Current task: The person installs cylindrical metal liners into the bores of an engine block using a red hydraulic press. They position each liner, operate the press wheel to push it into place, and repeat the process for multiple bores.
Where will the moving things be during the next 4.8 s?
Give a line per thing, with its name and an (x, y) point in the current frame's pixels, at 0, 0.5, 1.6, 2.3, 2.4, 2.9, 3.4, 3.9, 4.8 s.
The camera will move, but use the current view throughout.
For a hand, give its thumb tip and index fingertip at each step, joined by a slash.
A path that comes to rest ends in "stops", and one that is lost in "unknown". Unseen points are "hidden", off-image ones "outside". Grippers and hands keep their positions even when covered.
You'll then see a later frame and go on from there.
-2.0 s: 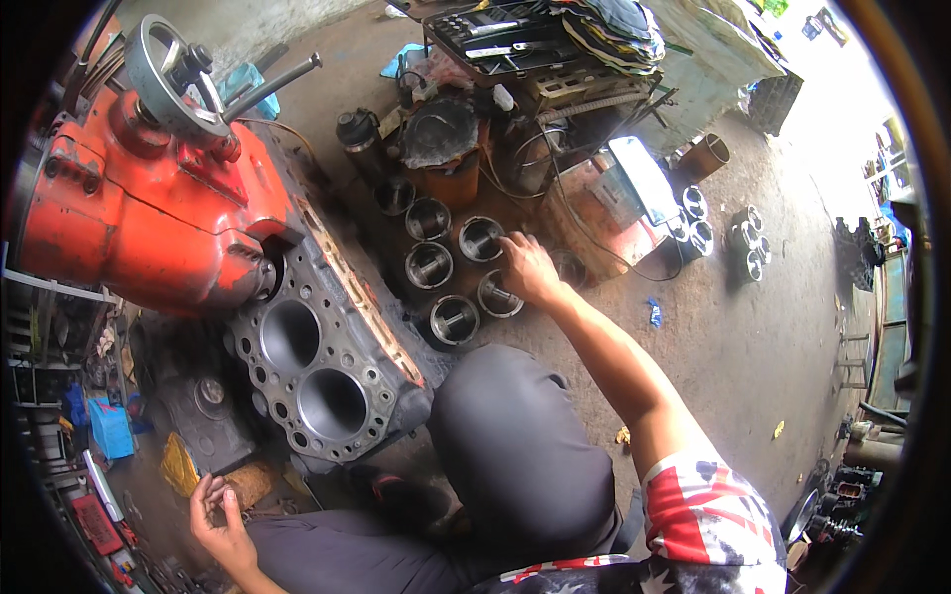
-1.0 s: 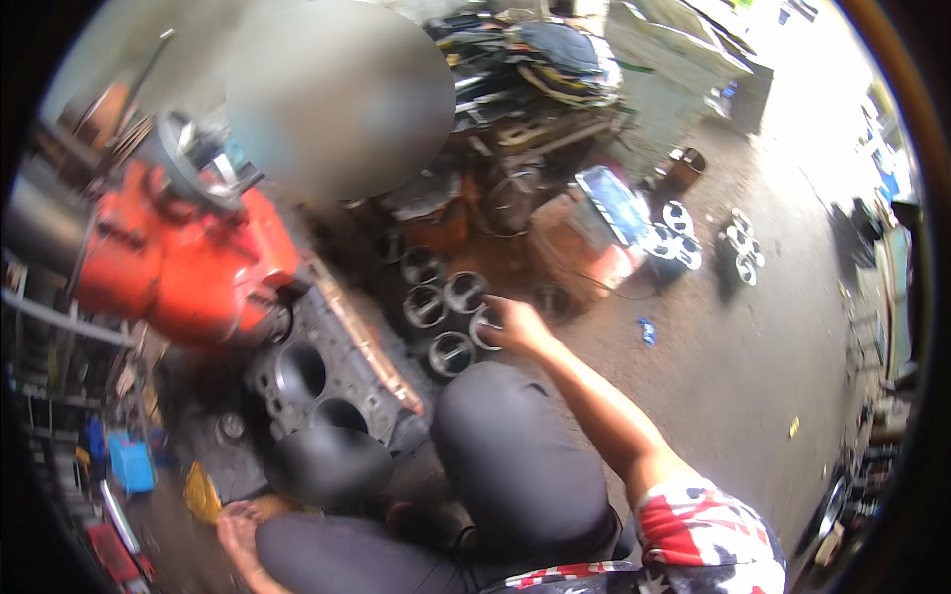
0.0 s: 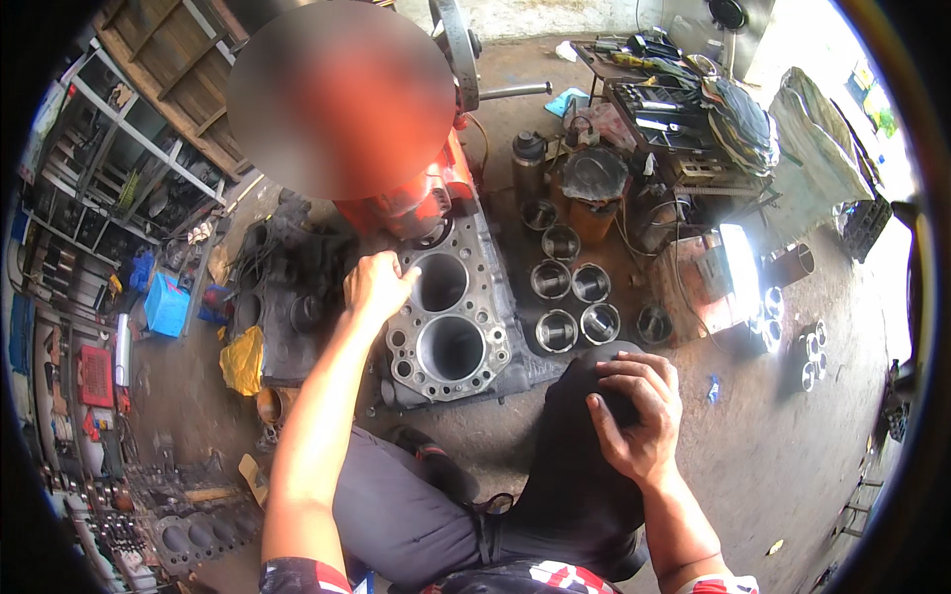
red press machine: (389, 163) (389, 163) (389, 163) outside outside outside outside outside (320, 12)
left hand: (414, 275)/(392, 279) (396, 295)/(381, 298) (353, 458)/(328, 436) unknown
right hand: (595, 399)/(609, 387) (621, 401)/(631, 387) (616, 425)/(642, 419) unknown

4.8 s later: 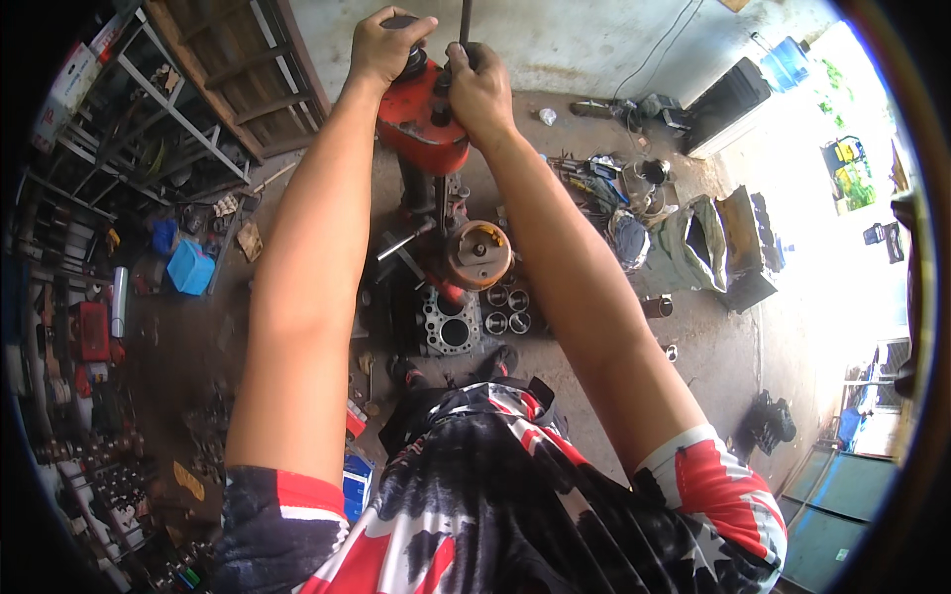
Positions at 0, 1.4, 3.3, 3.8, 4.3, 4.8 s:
red press machine: (434, 186) (455, 197) (445, 201) stops
black power plug: hidden hidden hidden (602, 383) (632, 304) outside
left hand: (430, 21)/(420, 27) (513, 64)/(483, 71) (457, 366)/(448, 375) (554, 263)/(530, 274) (499, 198)/(476, 219) (455, 219)/(443, 234)
right hand: (451, 47)/(453, 55) (510, 74)/(506, 80) (561, 408)/(563, 407) (600, 394)/(594, 385) (619, 306)/(626, 315) outside

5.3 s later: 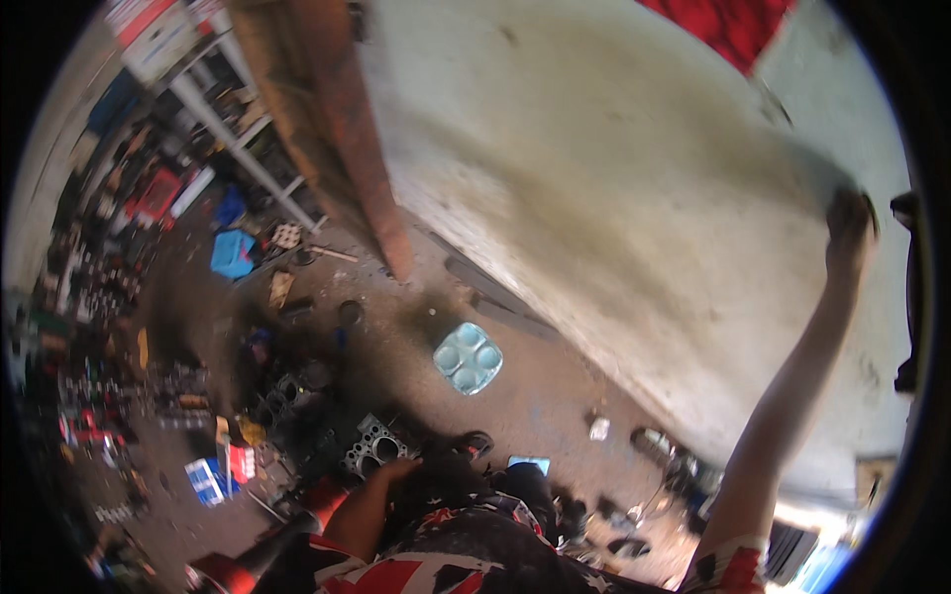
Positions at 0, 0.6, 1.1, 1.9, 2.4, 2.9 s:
left hand: (422, 460)/(414, 468) (469, 365)/(457, 371) (446, 482)/(440, 477) (434, 416)/(445, 426) (444, 418)/(452, 426) (394, 498)/(402, 502)
right hand: (858, 193)/(851, 197) (572, 317)/(576, 314) (465, 294)/(470, 289) (399, 335)/(395, 334) (385, 362)/(382, 356) (336, 408)/(323, 411)

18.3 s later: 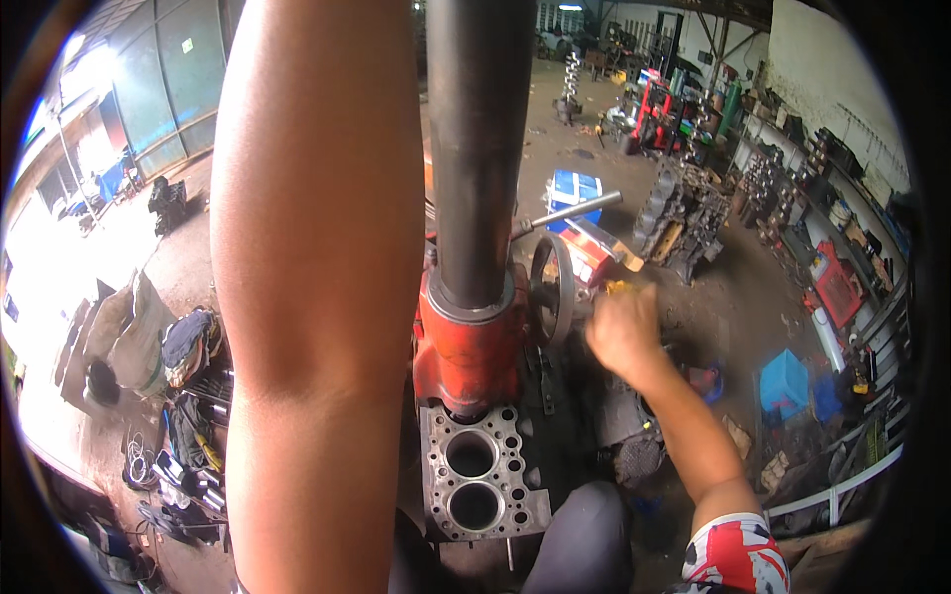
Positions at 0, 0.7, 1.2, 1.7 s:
metal press handwheel: (551, 290) (552, 290) (555, 289) (557, 268)
right hand: (591, 317)/(599, 320) (565, 336)/(574, 333) (578, 335)/(588, 323) (589, 262)/(594, 264)

